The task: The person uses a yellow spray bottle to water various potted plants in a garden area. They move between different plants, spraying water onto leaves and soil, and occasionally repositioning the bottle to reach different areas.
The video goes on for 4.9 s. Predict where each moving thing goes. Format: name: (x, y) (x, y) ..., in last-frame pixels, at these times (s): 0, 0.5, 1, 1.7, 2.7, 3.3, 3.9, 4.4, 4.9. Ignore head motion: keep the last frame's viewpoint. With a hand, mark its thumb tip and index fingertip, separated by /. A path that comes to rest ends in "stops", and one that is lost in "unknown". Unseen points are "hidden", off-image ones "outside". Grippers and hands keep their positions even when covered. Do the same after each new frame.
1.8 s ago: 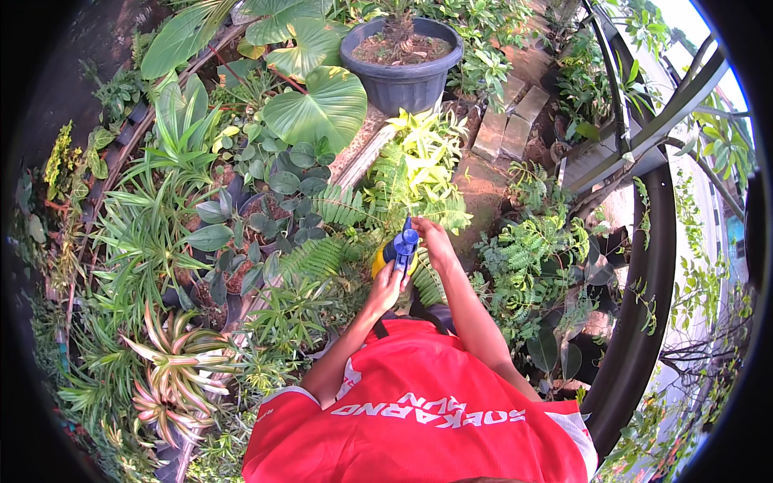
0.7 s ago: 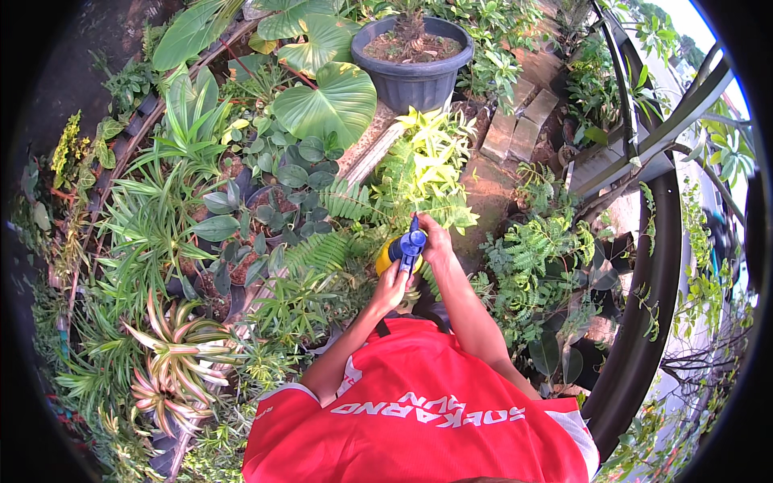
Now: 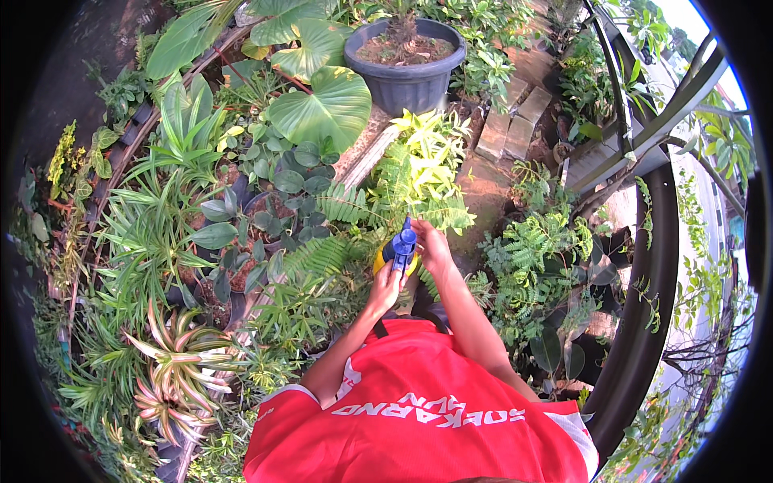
yellow spray bottle with blue pump top: (397, 254) (394, 250) (421, 228) (416, 241) (414, 247) (415, 250) stops
left hand: (398, 267)/(406, 269) (404, 262)/(410, 266) (427, 240)/(431, 245) (421, 254)/(427, 258) (420, 256)/(421, 267) (424, 262)/(429, 265) (426, 265)/(432, 270) (424, 265)/(430, 270) (424, 263)/(425, 272)
right hand: (420, 219)/(411, 222) (399, 231)/(404, 227) (429, 207)/(432, 204) (424, 221)/(428, 220) (422, 227)/(425, 228) (425, 229)/(429, 230) stops

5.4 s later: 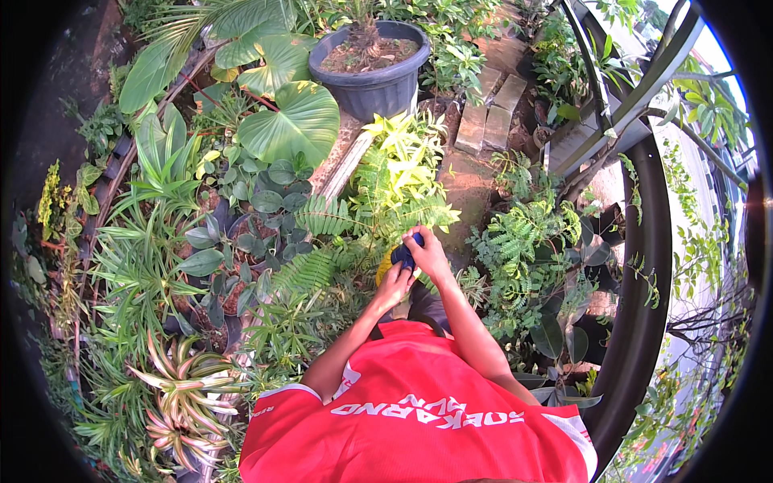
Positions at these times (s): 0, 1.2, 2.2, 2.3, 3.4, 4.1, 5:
left hand: (410, 267)/(411, 276) (410, 268)/(411, 277) (410, 271)/(417, 274) (410, 271)/(417, 274) (412, 269)/(413, 277) (419, 274)/(421, 282) (414, 252)/(420, 257)

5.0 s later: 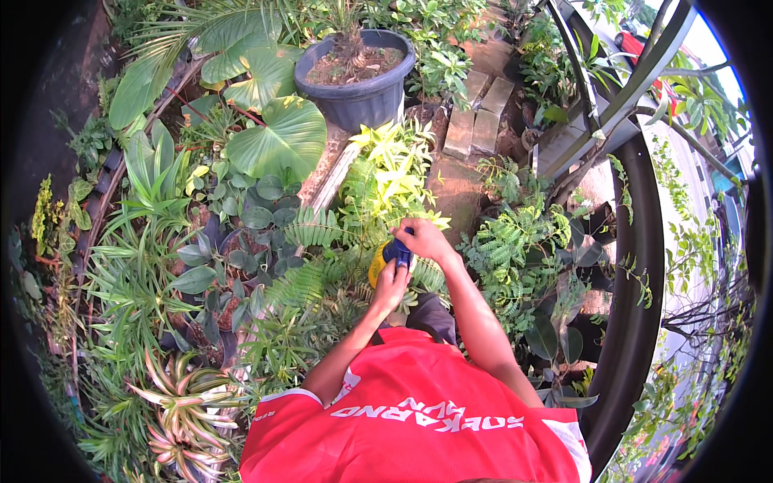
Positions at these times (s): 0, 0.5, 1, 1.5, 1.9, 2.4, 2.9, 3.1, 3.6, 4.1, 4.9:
yellow spray bottle with blue pump top: (390, 257) (408, 233) (407, 241) (405, 244) (404, 242) (408, 222) (414, 220) (416, 217) (423, 215) (419, 209) (415, 210)
left hand: (404, 263)/(410, 268) (427, 234)/(432, 239) (430, 243)/(430, 249) (427, 247)/(427, 253) (422, 247)/(424, 253) (420, 232)/(422, 237) (428, 222)/(430, 231) (430, 217)/(433, 224) (433, 215)/(439, 220) (430, 210)/(435, 216) (427, 213)/(432, 218)
right hand: (394, 231)/(402, 234) (410, 194)/(421, 205) (420, 202)/(427, 212) (419, 207)/(425, 217) (415, 211)/(421, 219) (437, 172)/(444, 183) (438, 163)/(442, 178) (425, 177)/(430, 190) (425, 180)/(427, 193) (422, 174)/(423, 187) (420, 177)/(421, 189)

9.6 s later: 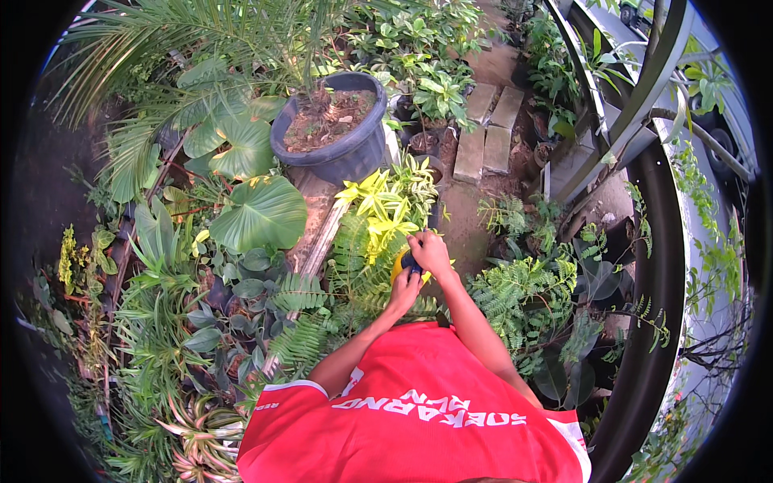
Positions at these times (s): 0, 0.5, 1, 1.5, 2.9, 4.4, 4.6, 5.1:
yellow spray bottle with blue pump top: (407, 264) (411, 269) (409, 277) (398, 270) (393, 269) (400, 276) (395, 274) (397, 280)
left hand: (416, 270)/(423, 276) (418, 270)/(424, 279) (414, 274)/(421, 281) (410, 273)/(417, 277) (404, 269)/(410, 275) (404, 274)/(412, 280) stops
right hand: (409, 238)/(416, 244) (409, 240)/(415, 247) (405, 243)/(412, 250) (399, 241)/(406, 246) (391, 237)/(398, 243) (390, 242)/(397, 248) (387, 242)/(395, 248) (386, 247)/(394, 253)

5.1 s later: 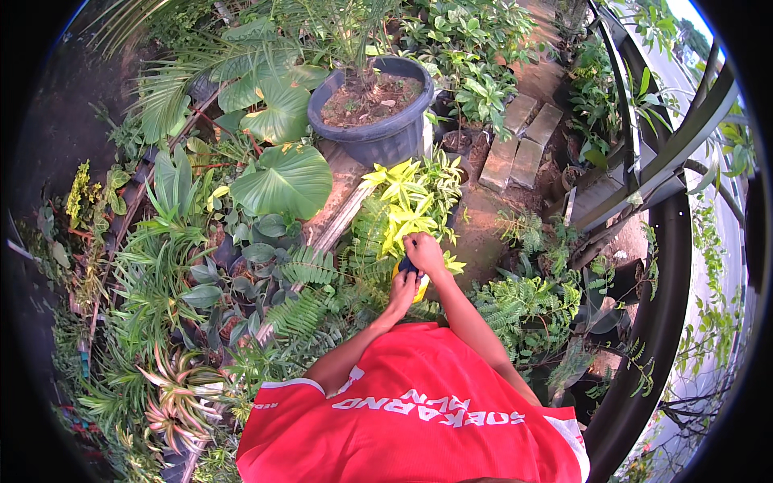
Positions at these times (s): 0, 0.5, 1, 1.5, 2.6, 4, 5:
yellow spray bottle with blue pump top: (408, 272) (405, 265) (404, 263) (405, 267) (405, 273) (382, 294) (358, 323)
left hand: (413, 271)/(420, 277) (415, 269)/(421, 275) (416, 266)/(421, 273) (413, 269)/(419, 275) (410, 274)/(417, 279) (392, 299)/(397, 305) (379, 335)/(388, 333)
right hand: (405, 238)/(410, 245) (411, 235)/(416, 242) (413, 233)/(418, 240) (409, 235)/(414, 242) (405, 240)/(410, 247) (375, 264)/(385, 270) (353, 300)/(368, 307)

